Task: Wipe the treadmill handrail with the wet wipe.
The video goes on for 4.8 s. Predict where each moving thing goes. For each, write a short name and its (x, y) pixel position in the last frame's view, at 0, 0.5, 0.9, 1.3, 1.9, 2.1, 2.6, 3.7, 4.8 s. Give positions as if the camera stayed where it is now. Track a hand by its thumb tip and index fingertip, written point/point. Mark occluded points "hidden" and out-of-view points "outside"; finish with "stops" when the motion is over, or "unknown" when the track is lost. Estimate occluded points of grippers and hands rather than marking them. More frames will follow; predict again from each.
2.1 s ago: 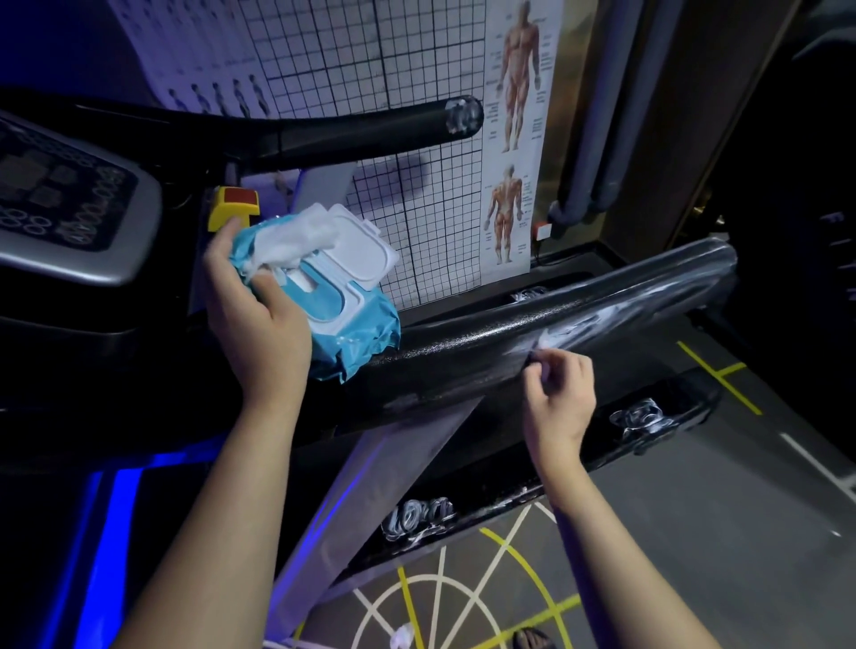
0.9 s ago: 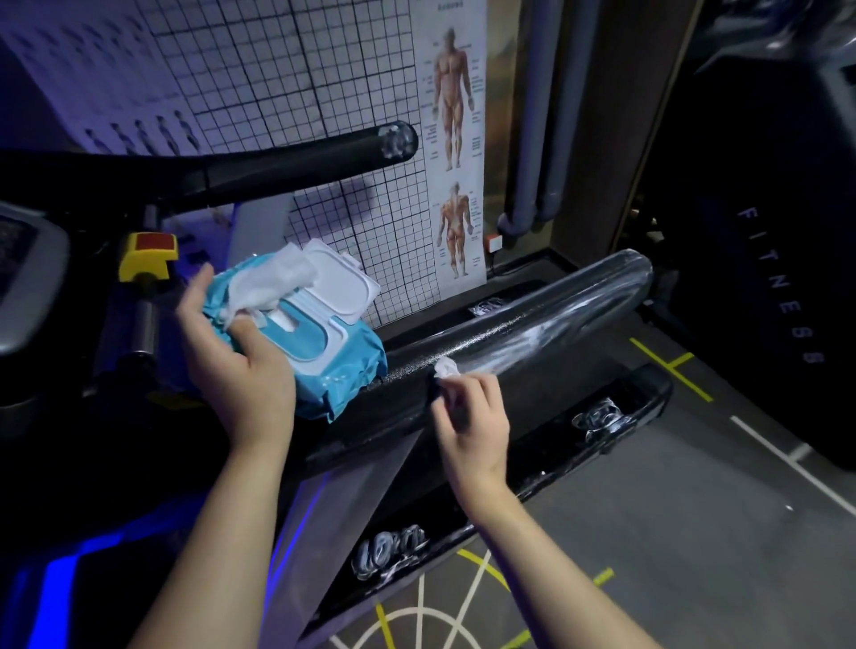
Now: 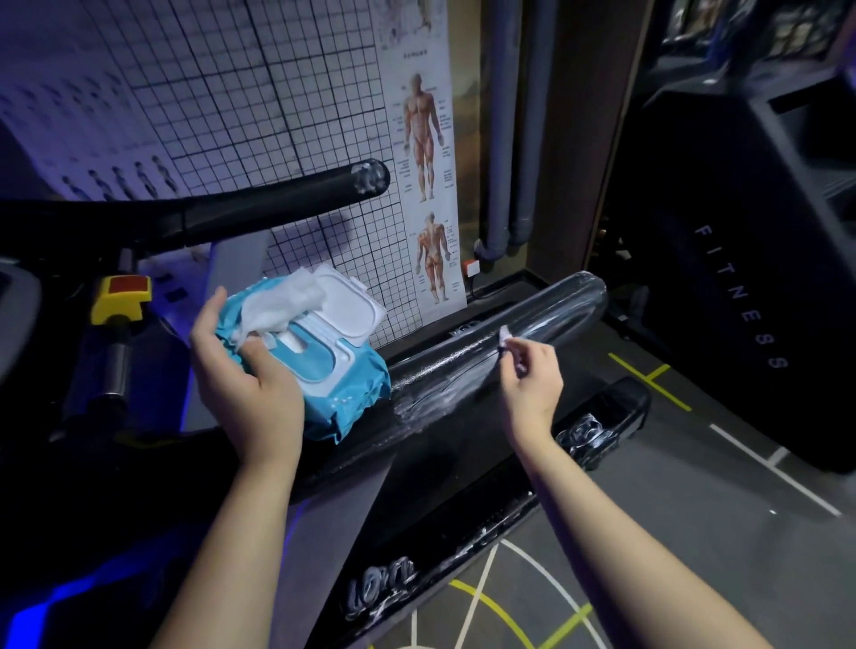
teal wet wipe pack with white flip lid: (308, 353) (415, 306) (441, 275) (455, 272) (460, 285) (453, 292) (440, 299) (383, 338) (271, 409)
small crumpled white wet wipe: (506, 337) (519, 333) (591, 298) (612, 301) (592, 298) (591, 301) (588, 320) (558, 319) (491, 355)
larger white wet wipe: (281, 302) (393, 250) (422, 224) (438, 223) (441, 239) (434, 246) (419, 251) (353, 291) (221, 357)
left hand: (244, 347)/(214, 298) (356, 281)/(341, 232) (393, 252)/(377, 208) (413, 251)/(394, 208) (419, 267)/(399, 223) (414, 276)/(391, 233) (400, 282)/(375, 241) (336, 333)/(298, 289) (193, 419)/(133, 368)
right hand: (508, 356)/(504, 345) (525, 350)/(524, 339) (591, 312)/(588, 311) (628, 299)/(626, 293) (597, 307)/(596, 294) (597, 311)/(599, 297) (599, 322)/(596, 317) (563, 320)/(564, 313) (496, 363)/(494, 356)

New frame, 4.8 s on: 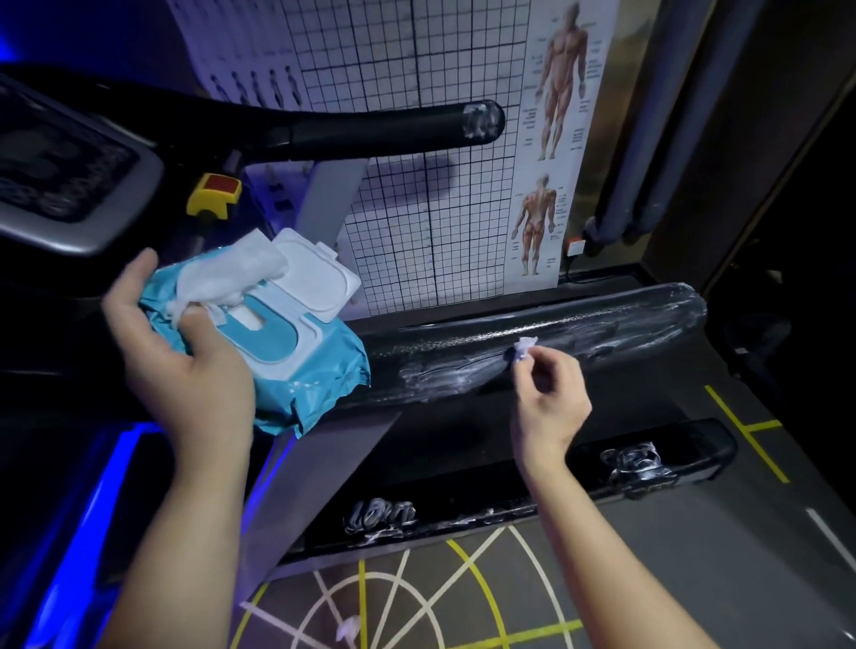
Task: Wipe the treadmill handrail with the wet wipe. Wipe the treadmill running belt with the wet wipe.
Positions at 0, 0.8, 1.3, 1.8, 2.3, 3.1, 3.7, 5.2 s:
teal wet wipe pack with white flip lid: (265, 335) (190, 370) (106, 425) outside outside outside outside outside
small crumpled white wet wipe: (524, 348) (511, 344) (346, 435) (313, 549) outside outside stops
larger white wet wipe: (229, 272) (148, 306) (53, 356) outside outside outside outside outside
left hand: (186, 322)/(144, 260) (100, 362)/(43, 295) outside outside outside outside outside outside
right hand: (527, 360)/(527, 351) (515, 351)/(518, 350) (350, 439)/(347, 445) (309, 531)/(310, 558) (226, 641)/(241, 612) outside outside outside

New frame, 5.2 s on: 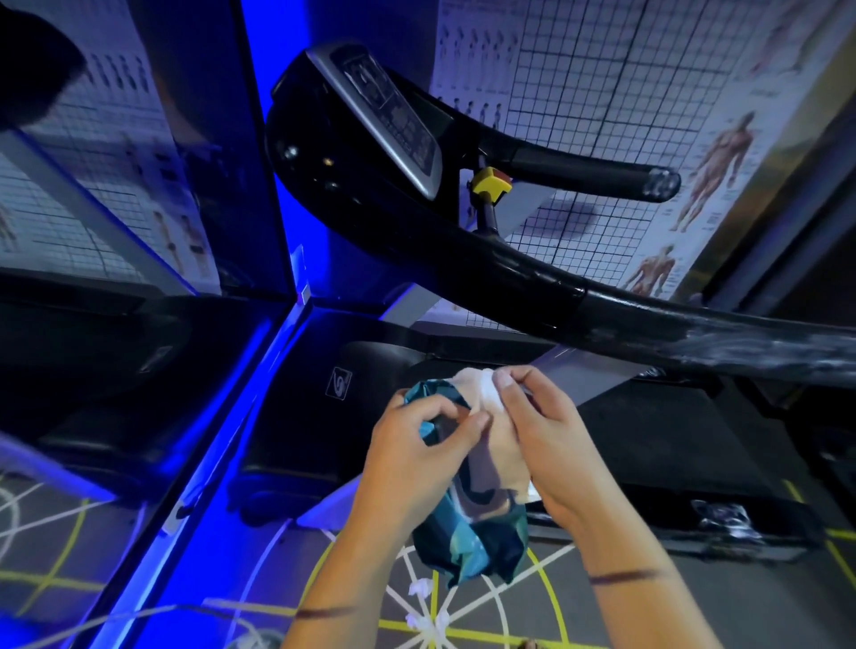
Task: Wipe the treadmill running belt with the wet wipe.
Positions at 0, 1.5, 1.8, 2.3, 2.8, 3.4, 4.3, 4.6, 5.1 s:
teal wet wipe pack with white flip lid: (465, 488) (471, 469) (531, 502) (595, 478) (608, 420) (541, 417) (544, 406) (537, 373) (566, 236)
larger white wet wipe: (487, 408) (491, 410) (529, 393) (632, 433) (648, 412) (702, 382) (578, 331) (620, 332) (649, 351)
left hand: (488, 413)/(477, 428) (433, 401)/(443, 411) (533, 392)/(517, 424) (561, 395)/(564, 427) (584, 358)/(578, 386) (497, 369)/(505, 396) (506, 356)/(507, 382) (501, 328)/(494, 350) (546, 185)/(531, 212)
right hand: (500, 372)/(484, 389) (484, 381)/(481, 389) (529, 374)/(518, 381) (664, 410)/(640, 406) (684, 439)/(699, 444) (694, 368)/(703, 388) (578, 328)/(598, 345) (624, 329)/(636, 341) (654, 353)/(637, 359)

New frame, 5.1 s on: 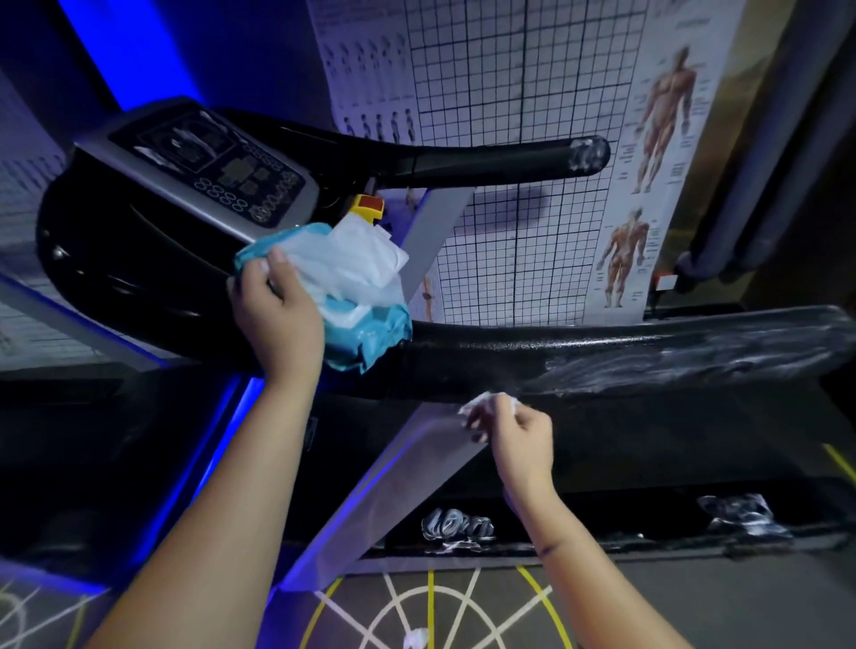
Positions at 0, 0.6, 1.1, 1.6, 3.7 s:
teal wet wipe pack with white flip lid: (337, 297) (363, 283) (363, 283) (362, 281) (514, 321)
larger white wet wipe: (484, 407) (452, 377) (569, 373) (508, 382) (715, 382)
left hand: (270, 253)/(287, 280) (309, 258)/(313, 272) (310, 256)/(312, 269) (310, 258)/(315, 273) (454, 278)/(446, 294)
right hand: (493, 406)/(466, 421) (476, 371)/(449, 400) (601, 368)/(564, 369) (530, 380)/(495, 382) (746, 379)/(707, 391)

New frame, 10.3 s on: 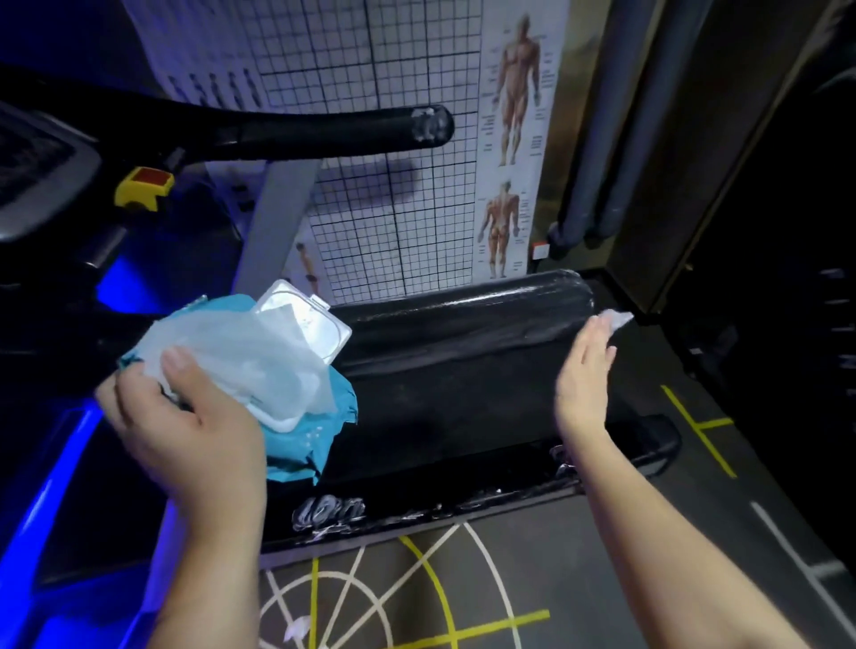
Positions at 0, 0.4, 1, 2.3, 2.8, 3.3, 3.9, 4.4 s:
teal wet wipe pack with white flip lid: hidden hidden hidden (196, 403) (243, 393) (254, 387) (46, 512) outside
larger white wet wipe: hidden hidden hidden (362, 373) (452, 353) (567, 329) (340, 475) outside

